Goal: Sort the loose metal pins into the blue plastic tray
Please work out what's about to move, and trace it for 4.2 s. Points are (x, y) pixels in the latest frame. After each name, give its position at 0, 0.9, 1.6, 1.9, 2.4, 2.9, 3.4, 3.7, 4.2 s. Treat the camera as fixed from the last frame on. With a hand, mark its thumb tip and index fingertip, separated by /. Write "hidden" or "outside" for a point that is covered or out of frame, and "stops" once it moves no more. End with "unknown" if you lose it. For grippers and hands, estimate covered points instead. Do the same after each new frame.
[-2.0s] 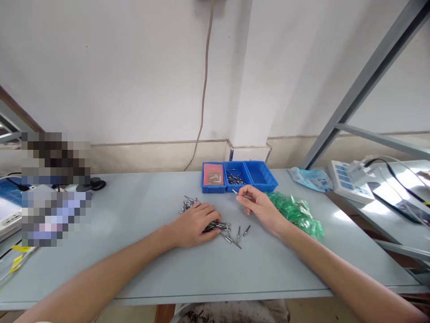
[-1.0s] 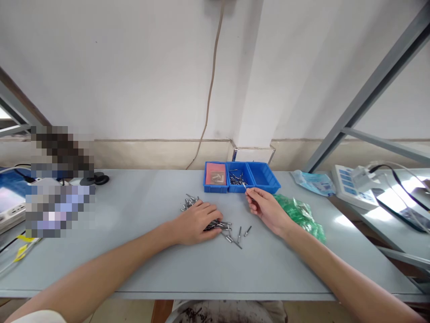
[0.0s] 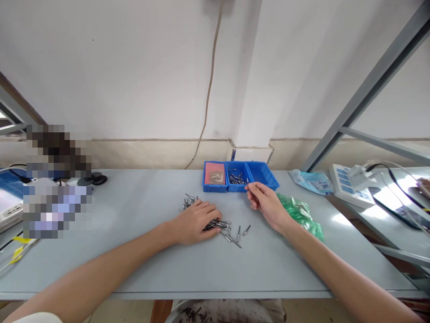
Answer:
metal pin: hidden (228, 220) (236, 203) (241, 191) (242, 189) (243, 189) (245, 185) stops
right hand: (248, 183)/(247, 191) (230, 219)/(233, 221) (239, 198)/(243, 201) (242, 191)/(241, 195) (243, 190)/(238, 189) (242, 192)/(245, 192) (246, 187)/(244, 192) stops

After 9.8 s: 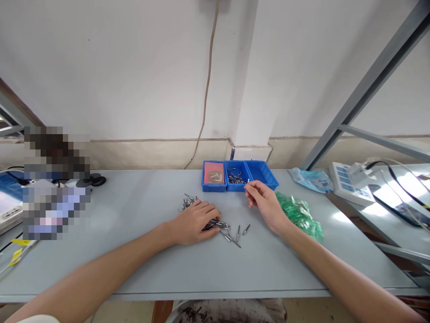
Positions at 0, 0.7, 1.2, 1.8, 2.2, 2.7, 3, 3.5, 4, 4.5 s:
metal pin: (238, 233) (238, 233) (238, 233) (238, 233) (238, 231) (236, 215) (237, 201) (239, 192) (243, 186) (243, 187)
right hand: (245, 184)/(247, 191) (244, 185)/(248, 194) (249, 181)/(244, 184) (230, 211)/(231, 210) (235, 241)/(235, 231) (232, 214)/(236, 219) (238, 198)/(238, 203) (239, 194)/(241, 192) (246, 186)/(244, 192) (243, 188)/(243, 193)

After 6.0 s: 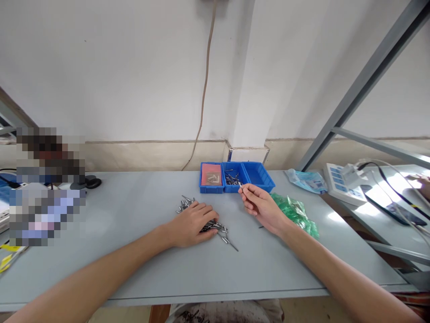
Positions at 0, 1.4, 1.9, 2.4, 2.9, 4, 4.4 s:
right hand: (243, 188)/(242, 194) (240, 193)/(242, 193) (243, 188)/(241, 193) (245, 187)/(242, 191) (239, 192)/(242, 196) (238, 191)/(238, 192) (225, 230)/(229, 224)

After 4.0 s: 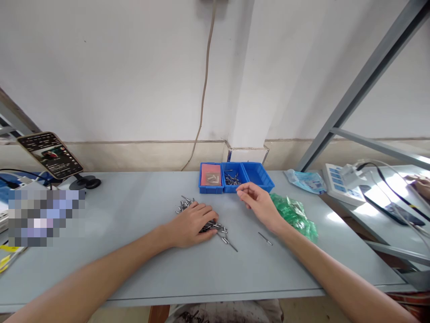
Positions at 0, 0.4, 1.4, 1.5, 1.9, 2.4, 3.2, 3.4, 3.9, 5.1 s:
metal pin: hidden (227, 224) (227, 217) (227, 214) (225, 208) (232, 198) (239, 187) (239, 185) (235, 192) (241, 188)
right hand: (238, 191)/(237, 192) (224, 230)/(228, 224) (228, 216)/(231, 221) (229, 213)/(231, 218) (233, 204)/(226, 206) (235, 199)/(234, 199) (241, 190)/(238, 193) (242, 189)/(239, 191) (237, 194)/(240, 195) (241, 189)/(243, 194)

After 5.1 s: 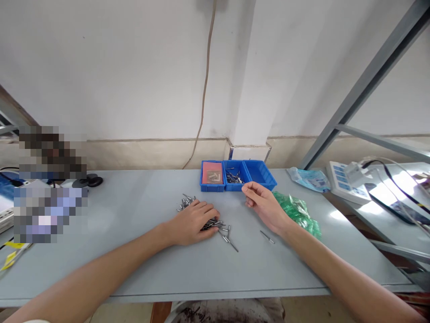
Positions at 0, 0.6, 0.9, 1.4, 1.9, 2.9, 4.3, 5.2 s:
metal pin: hidden hidden (228, 233) (229, 229) (231, 219) (239, 195) (239, 186) (239, 190)
right hand: (243, 187)/(245, 192) (243, 186)/(241, 187) (227, 224)/(231, 219) (228, 232)/(231, 233) (233, 218)/(236, 222) (239, 195)/(242, 198) (242, 189)/(240, 189) (241, 191)/(241, 192)

